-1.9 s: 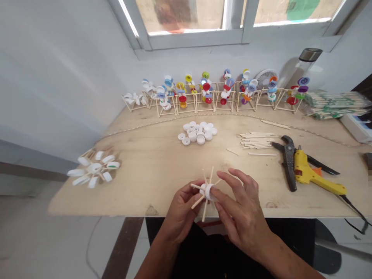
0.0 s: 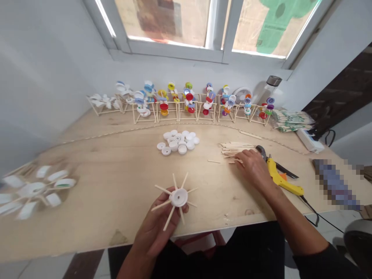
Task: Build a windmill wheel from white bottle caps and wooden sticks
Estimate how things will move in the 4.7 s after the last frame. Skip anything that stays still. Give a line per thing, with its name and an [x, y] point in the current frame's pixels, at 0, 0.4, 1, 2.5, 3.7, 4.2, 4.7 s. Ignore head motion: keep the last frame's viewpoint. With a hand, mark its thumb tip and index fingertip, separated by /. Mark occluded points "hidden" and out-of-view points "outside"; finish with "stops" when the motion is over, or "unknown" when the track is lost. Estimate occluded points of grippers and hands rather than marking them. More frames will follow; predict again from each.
white bottle-cap wheel with wooden spokes: [179, 198] [180, 199] [180, 198] [184, 203] [191, 201] [197, 202] [197, 203]
wooden axle stick: [235, 163] [238, 164] [224, 172] [200, 208] [202, 202] [205, 203] [198, 205]
left hand: [172, 202]/[175, 190] [174, 202]/[176, 191] [175, 201]/[176, 190] [178, 207]/[179, 194] [186, 207]/[186, 194] [192, 209]/[196, 197] [191, 212]/[195, 197]
right hand: [236, 161]/[234, 161] [239, 164]/[240, 167] [227, 169]/[228, 167] [198, 210]/[197, 217] [202, 202]/[206, 214] [209, 207]/[209, 212] [210, 205]/[210, 215]

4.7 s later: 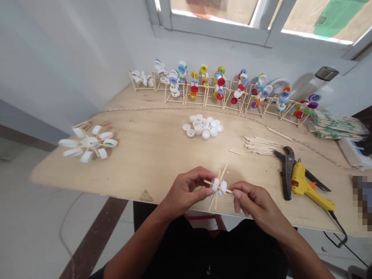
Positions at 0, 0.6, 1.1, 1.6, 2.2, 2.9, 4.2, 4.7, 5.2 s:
white bottle-cap wheel with wooden spokes: [219, 186] [217, 182] [216, 178] [214, 173] [211, 184] [222, 208] [237, 253] [228, 266] [228, 258]
wooden axle stick: [221, 188] [215, 182] [217, 178] [216, 173] [215, 184] [227, 208] [242, 252] [234, 265] [233, 257]
left hand: [215, 191]/[219, 180] [214, 189]/[214, 175] [203, 173]/[205, 171] [200, 168]/[202, 167] [200, 178]/[202, 185] [209, 210]/[206, 221] [227, 260]/[213, 270] [212, 261]/[204, 266] [214, 249]/[214, 253]
right hand: [233, 192]/[229, 201] [228, 188]/[229, 200] [228, 181]/[228, 194] [231, 176]/[224, 181] [233, 188]/[231, 200] [246, 211]/[243, 222] [264, 253]/[261, 268] [267, 278]/outside [259, 275]/outside

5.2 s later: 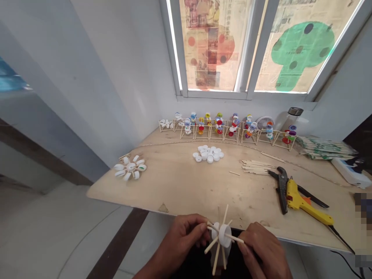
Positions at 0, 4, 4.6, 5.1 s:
white bottle-cap wheel with wooden spokes: [221, 235] hidden [175, 155] [175, 155]
right hand: [242, 244]/[240, 255] [243, 189]/[242, 194] [245, 194]/[243, 198] [246, 192]/[242, 195]

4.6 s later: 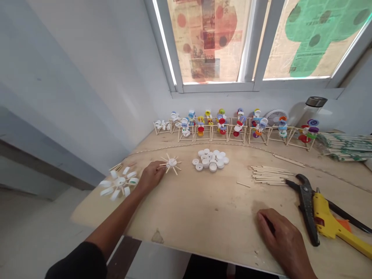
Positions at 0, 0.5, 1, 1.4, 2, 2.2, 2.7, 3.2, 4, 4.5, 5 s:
left hand: [164, 168]/[167, 166] [164, 172]/[167, 161] [249, 169]/[251, 172] [250, 167]/[253, 170] [249, 167]/[251, 170] [251, 166]/[252, 169] [253, 169]/[257, 171] [256, 170]/[258, 172] [257, 169]/[258, 171] [254, 171]/[257, 172] [253, 171]/[255, 171]
right hand: [260, 218]/[257, 220] [262, 215]/[256, 218] [262, 217]/[258, 225] [261, 218]/[259, 226] [259, 220]/[259, 224] [260, 219]/[259, 224] [260, 220]/[260, 226] [262, 219]/[260, 225] [262, 218]/[260, 226] [290, 203]/[281, 203] [285, 174]/[280, 174]

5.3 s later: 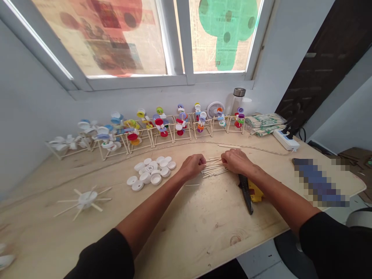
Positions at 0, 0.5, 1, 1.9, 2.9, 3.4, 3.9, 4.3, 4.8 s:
pair of wooden sticks: hidden hidden [216, 160] [218, 198] outside outside outside outside outside
left hand: [202, 167]/[205, 167] [203, 168]/[206, 168] [202, 169]/[206, 168] [204, 168]/[208, 167] outside outside outside outside outside
right hand: [223, 164]/[224, 161] [224, 161]/[224, 163] [224, 162]/[223, 164] [235, 194]/[236, 199] unknown

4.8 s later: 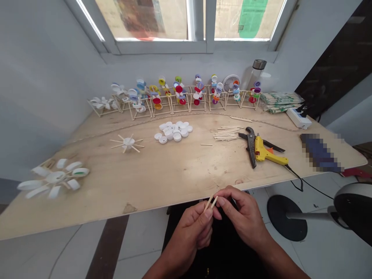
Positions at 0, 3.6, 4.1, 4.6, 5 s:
pair of wooden sticks: [210, 205] hidden hidden hidden [189, 141]

